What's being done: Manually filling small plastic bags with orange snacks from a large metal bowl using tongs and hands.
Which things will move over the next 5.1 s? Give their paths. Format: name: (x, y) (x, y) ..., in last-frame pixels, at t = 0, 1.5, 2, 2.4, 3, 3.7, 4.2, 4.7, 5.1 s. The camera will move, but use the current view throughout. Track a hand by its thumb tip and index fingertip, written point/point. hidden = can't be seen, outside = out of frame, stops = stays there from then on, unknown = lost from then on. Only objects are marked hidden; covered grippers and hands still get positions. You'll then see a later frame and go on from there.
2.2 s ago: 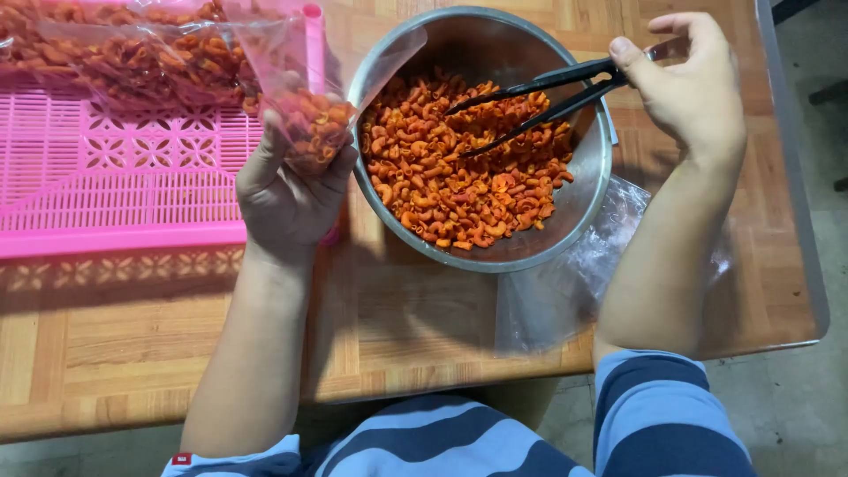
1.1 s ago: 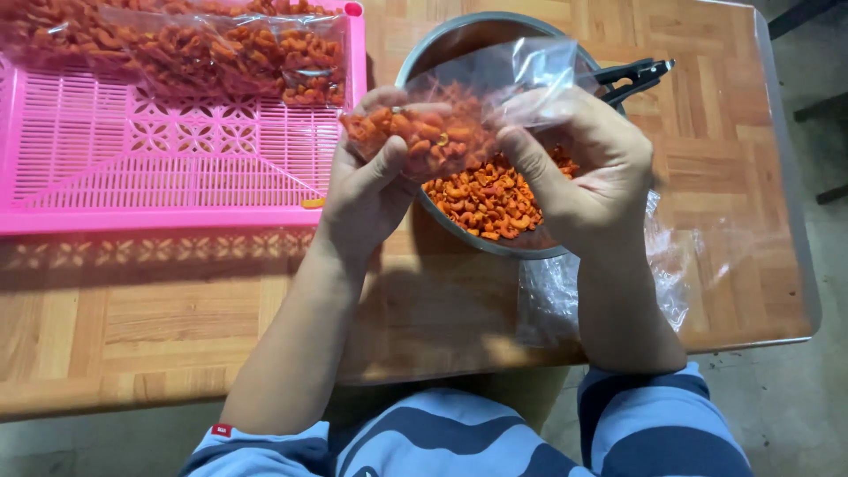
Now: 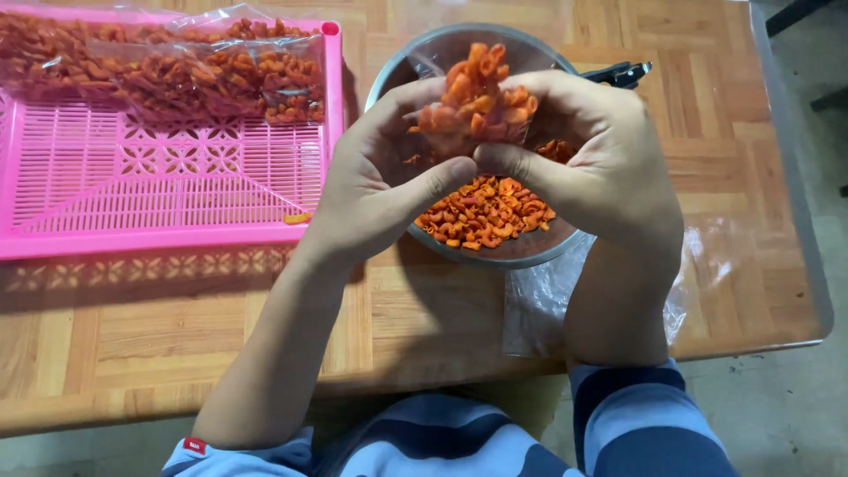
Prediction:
small clear plastic bag of orange snacks: (480, 95) (507, 98) (504, 100) (494, 104) stops
left hand: (472, 169)/(456, 87) (492, 142)/(515, 100) (497, 149)/(497, 125) (482, 148)/(492, 115) (482, 147)/(497, 113) (480, 146)/(493, 121) (482, 149)/(494, 117) (484, 148)/(492, 120) (472, 144)/(488, 124)
right hand: (475, 156)/(483, 105) (495, 146)/(515, 78) (506, 144)/(513, 79) (491, 150)/(507, 87) (491, 148)/(507, 90) (489, 149)/(500, 89) (487, 151)/(499, 95) (485, 149)/(497, 93) (496, 150)/(504, 79)

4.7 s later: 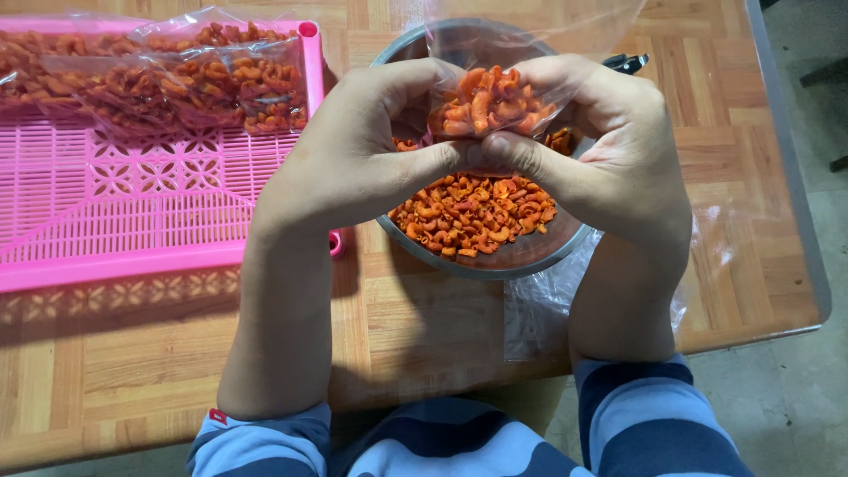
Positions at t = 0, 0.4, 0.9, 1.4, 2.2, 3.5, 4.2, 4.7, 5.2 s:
left hand: (480, 148)/(489, 117) (468, 144)/(485, 122) (488, 166)/(497, 122) (480, 159)/(474, 146) (489, 158)/(468, 151) (482, 161)/(491, 138) (483, 162)/(491, 132) (480, 162)/(494, 121) (486, 163)/(492, 131)
right hand: (481, 148)/(494, 87) (494, 150)/(502, 73) (493, 139)/(511, 82) (486, 140)/(502, 89) (483, 142)/(497, 94) (483, 147)/(496, 98) stops

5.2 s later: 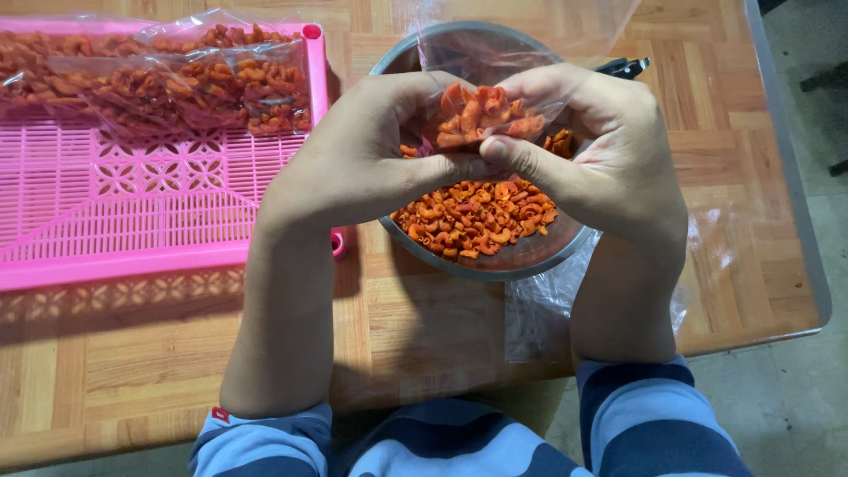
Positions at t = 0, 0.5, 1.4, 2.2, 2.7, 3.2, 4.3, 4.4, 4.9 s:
small clear plastic bag of orange snacks: (484, 109) (484, 109) (482, 109) (486, 107) (486, 100) (486, 94) stops
left hand: (489, 164)/(495, 132) (491, 164)/(500, 131) (493, 164)/(498, 131) (485, 165)/(496, 127) (478, 156)/(490, 96) (487, 154)/(494, 122) (485, 147)/(478, 116) stops
right hand: (484, 148)/(495, 103) (483, 147)/(493, 102) (481, 148)/(492, 103) (484, 143)/(497, 100) (495, 132)/(505, 85) (497, 134)/(512, 73) (491, 137)/(498, 89) stops

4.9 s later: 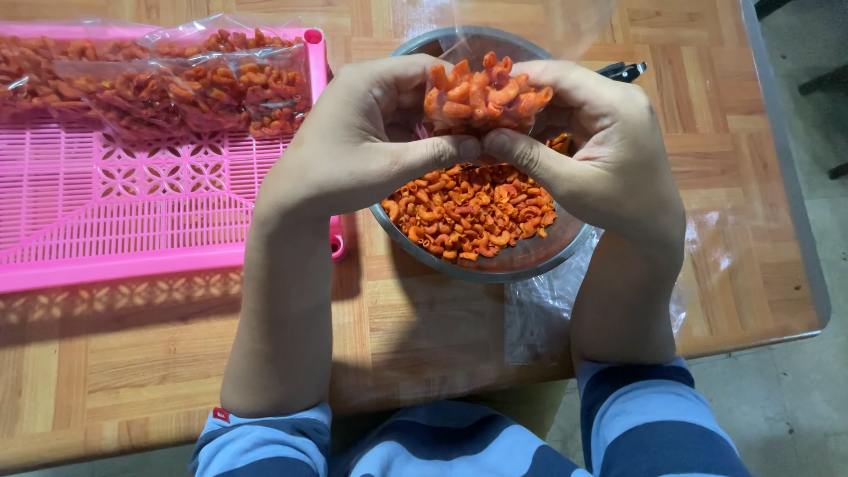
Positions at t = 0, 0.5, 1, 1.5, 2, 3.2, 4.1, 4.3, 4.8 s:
left hand: (485, 151)/(481, 120) (482, 142)/(482, 98) (482, 141)/(482, 91) (481, 125)/(478, 91) (480, 115)/(493, 67) (479, 114)/(487, 80) stops
right hand: (488, 139)/(495, 92) (485, 147)/(493, 98) (490, 146)/(510, 74) (489, 138)/(501, 61) (497, 114)/(509, 76) (496, 113)/(498, 84) (491, 114)/(494, 94) stops

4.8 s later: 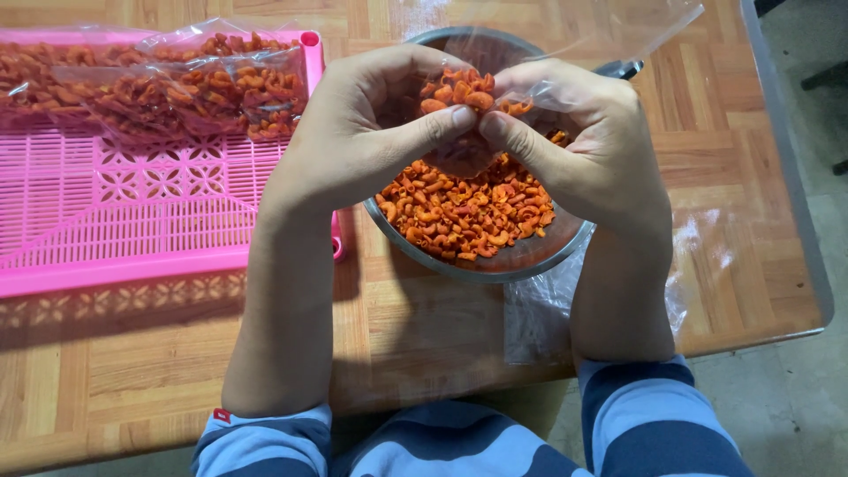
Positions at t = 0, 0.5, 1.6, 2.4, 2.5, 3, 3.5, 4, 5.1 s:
left hand: (469, 116)/(477, 82) (469, 117)/(475, 80) (469, 115)/(474, 81) (469, 114)/(474, 80) (469, 115)/(474, 81) (468, 115)/(475, 81) (469, 115)/(474, 81) (475, 134)/(479, 81) (471, 150)/(474, 91)
right hand: (486, 120)/(489, 94) (481, 122)/(489, 96) (479, 126)/(486, 97) (480, 127)/(484, 100) (477, 130)/(483, 96) (477, 130)/(482, 98) (476, 132)/(480, 97) (493, 114)/(494, 94) (484, 151)/(498, 68)

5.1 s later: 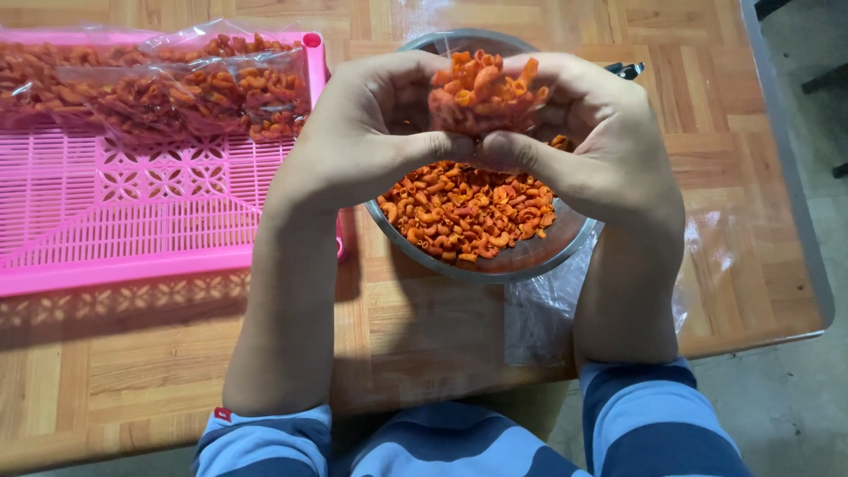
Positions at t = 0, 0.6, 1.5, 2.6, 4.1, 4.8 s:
small clear plastic bag of orange snacks: (486, 93) (486, 90) (487, 90) (488, 92) (498, 108) (508, 105)
left hand: (473, 151)/(476, 92) (478, 139)/(487, 108) (478, 130)/(488, 102) (480, 129)/(493, 101) (476, 66)/(477, 70) (491, 71)/(481, 75)
right hand: (486, 152)/(500, 70) (488, 137)/(502, 82) (487, 142)/(502, 76) (482, 145)/(499, 79) (567, 55)/(541, 62) (585, 70)/(586, 114)

